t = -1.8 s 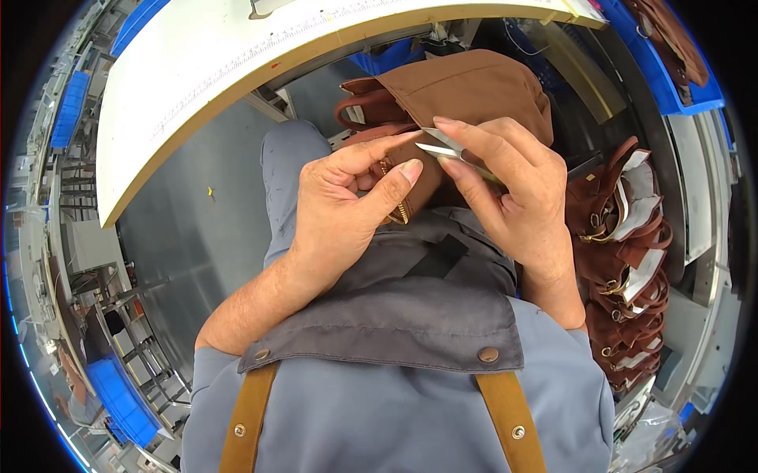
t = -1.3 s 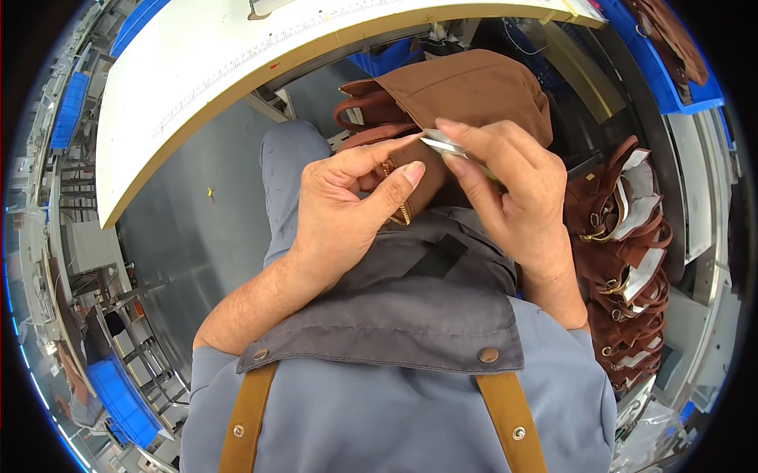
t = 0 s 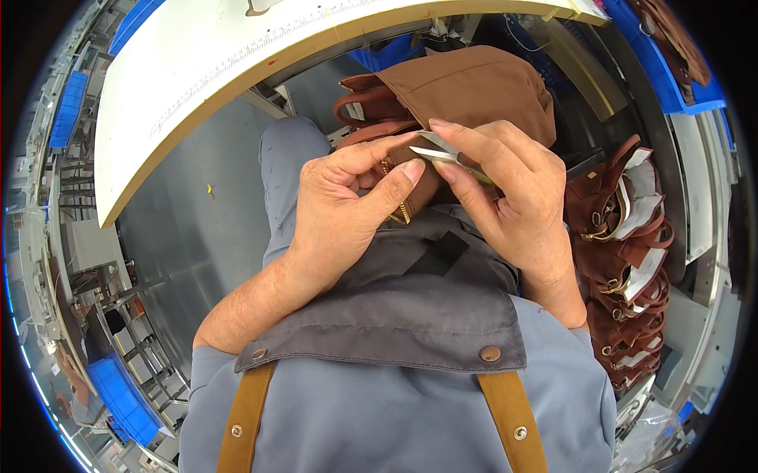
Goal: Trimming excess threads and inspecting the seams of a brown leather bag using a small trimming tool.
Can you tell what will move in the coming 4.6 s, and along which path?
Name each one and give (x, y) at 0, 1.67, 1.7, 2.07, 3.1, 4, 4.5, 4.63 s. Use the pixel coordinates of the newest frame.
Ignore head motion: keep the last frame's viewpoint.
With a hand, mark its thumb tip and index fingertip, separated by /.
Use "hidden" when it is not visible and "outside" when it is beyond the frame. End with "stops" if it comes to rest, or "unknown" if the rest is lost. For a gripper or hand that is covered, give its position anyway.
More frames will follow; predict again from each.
brown bag with handles: (448, 104) (449, 101) (448, 101) (439, 99) (444, 102) (548, 147) (480, 167) (466, 168)
small thread snips: (459, 160) (463, 153) (462, 148) (473, 139) (456, 139) (612, 194) (496, 264) (521, 231)
left hand: (417, 168)/(419, 133) (416, 171)/(418, 139) (416, 172)/(419, 141) (419, 162)/(423, 136) (430, 178)/(433, 152) (559, 111)/(563, 72) (482, 138)/(486, 115) (458, 156)/(458, 127)
right hand: (441, 164)/(439, 124) (445, 154)/(446, 118) (445, 152)/(447, 117) (457, 146)/(457, 108) (450, 145)/(451, 114) (601, 195)/(630, 152) (469, 280)/(474, 242) (480, 247)/(487, 213)

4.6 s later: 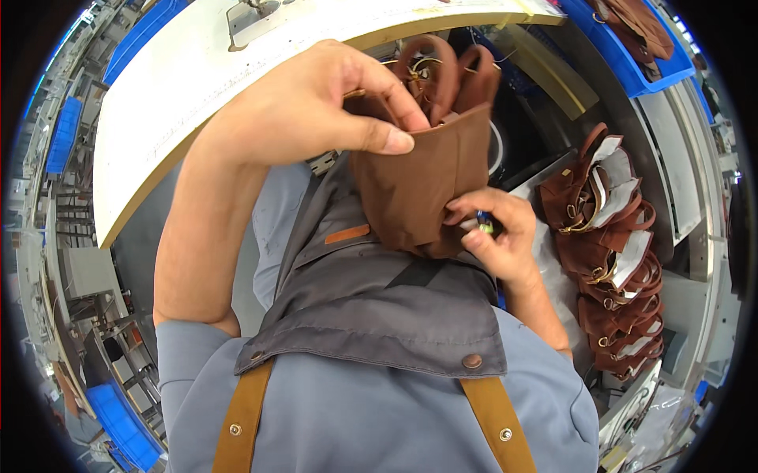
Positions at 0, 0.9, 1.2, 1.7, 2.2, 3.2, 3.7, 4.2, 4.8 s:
brown bag with handles: (420, 169) (351, 171) stops
small thread snips: (483, 223) (393, 134) (391, 134) (379, 137) (398, 134) (379, 138) (395, 137) (391, 138) (389, 125)
left hand: (403, 155)/(406, 133) (354, 151)/(348, 131) (356, 153)/(348, 134) (353, 154)/(346, 136) (352, 157)/(350, 136) (355, 155)/(353, 142) (345, 159)/(348, 142) (345, 164)/(348, 140) (334, 162)/(337, 141)
right hand: (446, 243)/(449, 212) (378, 144)/(372, 116) (376, 141)/(372, 115) (369, 145)/(366, 123) (381, 143)/(380, 117) (368, 145)/(368, 125) (374, 142)/(377, 116) (372, 144)/(373, 119) (369, 132)/(372, 112)

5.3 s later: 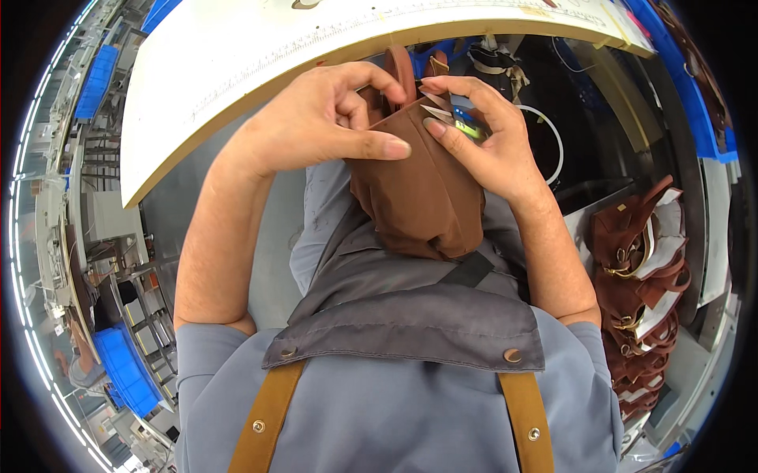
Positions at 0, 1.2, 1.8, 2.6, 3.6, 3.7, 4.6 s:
small thread snips: (457, 119) (453, 141) (446, 136) (465, 142) (475, 143) (473, 144) (460, 136)
left hand: (397, 153)/(390, 114) (405, 151)/(413, 116) (406, 154)/(412, 118) (412, 160)/(419, 123) (408, 167)/(424, 123) (408, 168)/(423, 123) (413, 173)/(428, 129)
right hand: (431, 128)/(431, 83) (436, 142)/(437, 117) (433, 139)/(436, 118) (448, 145)/(451, 120) (458, 145)/(464, 119) (455, 148)/(460, 123) (454, 136)/(460, 120)

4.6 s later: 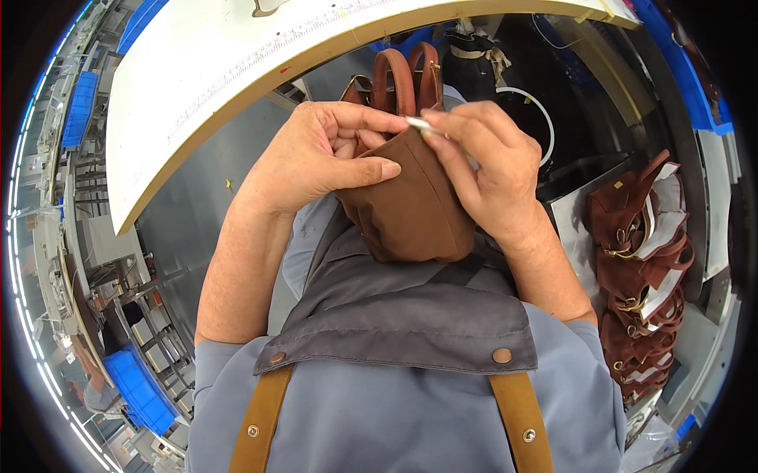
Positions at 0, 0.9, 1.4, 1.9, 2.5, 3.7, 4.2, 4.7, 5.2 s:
brown bag with handles: (407, 192) (406, 186) (407, 187) (348, 183) (350, 193) (357, 186) stops
small thread snips: (438, 131) (457, 137) (442, 132) (393, 103) (384, 118) (378, 114) (400, 114) (401, 117) (379, 120)
left hand: (392, 176)/(404, 127) (390, 158)/(392, 129) (394, 162)/(397, 131) (312, 145)/(317, 123) (351, 150)/(342, 132) (363, 146)/(355, 132) stops
right hand: (432, 132)/(436, 115) (436, 141)/(440, 110) (430, 141)/(435, 122) (371, 124)/(360, 74) (368, 135)/(364, 101) (367, 124)/(364, 107) (382, 127)/(382, 100) (382, 128)/(383, 101) (374, 128)/(378, 116)

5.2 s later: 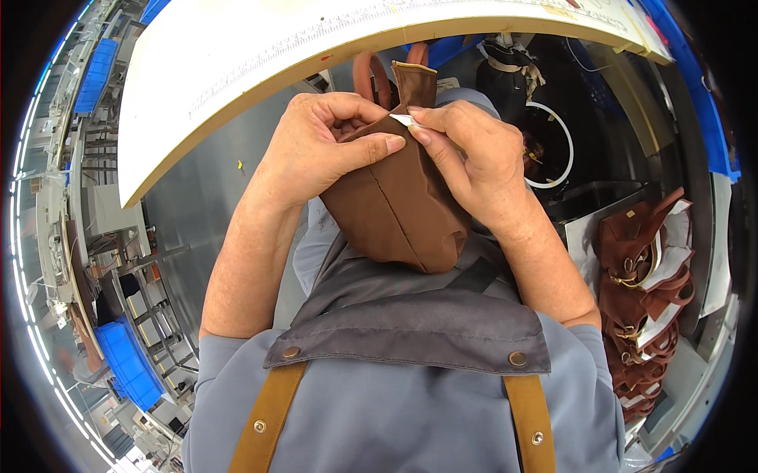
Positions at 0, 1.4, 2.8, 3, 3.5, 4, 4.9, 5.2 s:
brown bag with handles: (394, 186) (397, 182) (387, 179) (365, 178) (362, 210) (393, 187) stops
small thread snips: (423, 125) (455, 107) (478, 92) (482, 73) (483, 95) (489, 116) (472, 131) (471, 134)
left hand: (400, 149)/(393, 135) (393, 143)/(395, 117) (378, 136)/(389, 110) (364, 122)/(387, 90) (350, 188)/(364, 147) (419, 151)/(407, 138) (437, 144)/(418, 136) (435, 149)/(417, 141)
right hand: (416, 133)/(422, 121) (436, 115)/(444, 94) (445, 100)/(458, 69) (454, 82)/(460, 39) (438, 105)/(445, 101) (457, 122)/(463, 124) (458, 140)/(455, 105) (453, 141)/(453, 108)

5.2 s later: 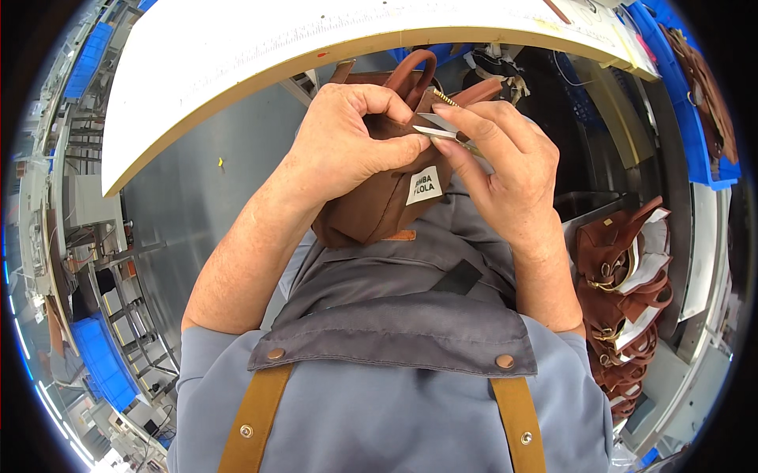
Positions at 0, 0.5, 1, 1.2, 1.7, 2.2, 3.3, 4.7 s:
small thread snips: (458, 135) (458, 137) (466, 127) (461, 127) (456, 127) (455, 129) (470, 129) (477, 126)
left hand: (422, 148)/(405, 139) (420, 149)/(406, 141) (419, 144)/(405, 138) (416, 140)/(406, 132) (415, 145)/(401, 138) (418, 144)/(402, 138) (425, 151)/(412, 141) (425, 133)/(414, 136)
right hand: (440, 141)/(444, 109) (442, 143)/(444, 112) (443, 136)/(451, 106) (439, 135)/(446, 102) (437, 135)/(444, 101) (439, 138)/(442, 105) (450, 134)/(455, 103) (454, 129)/(464, 100)

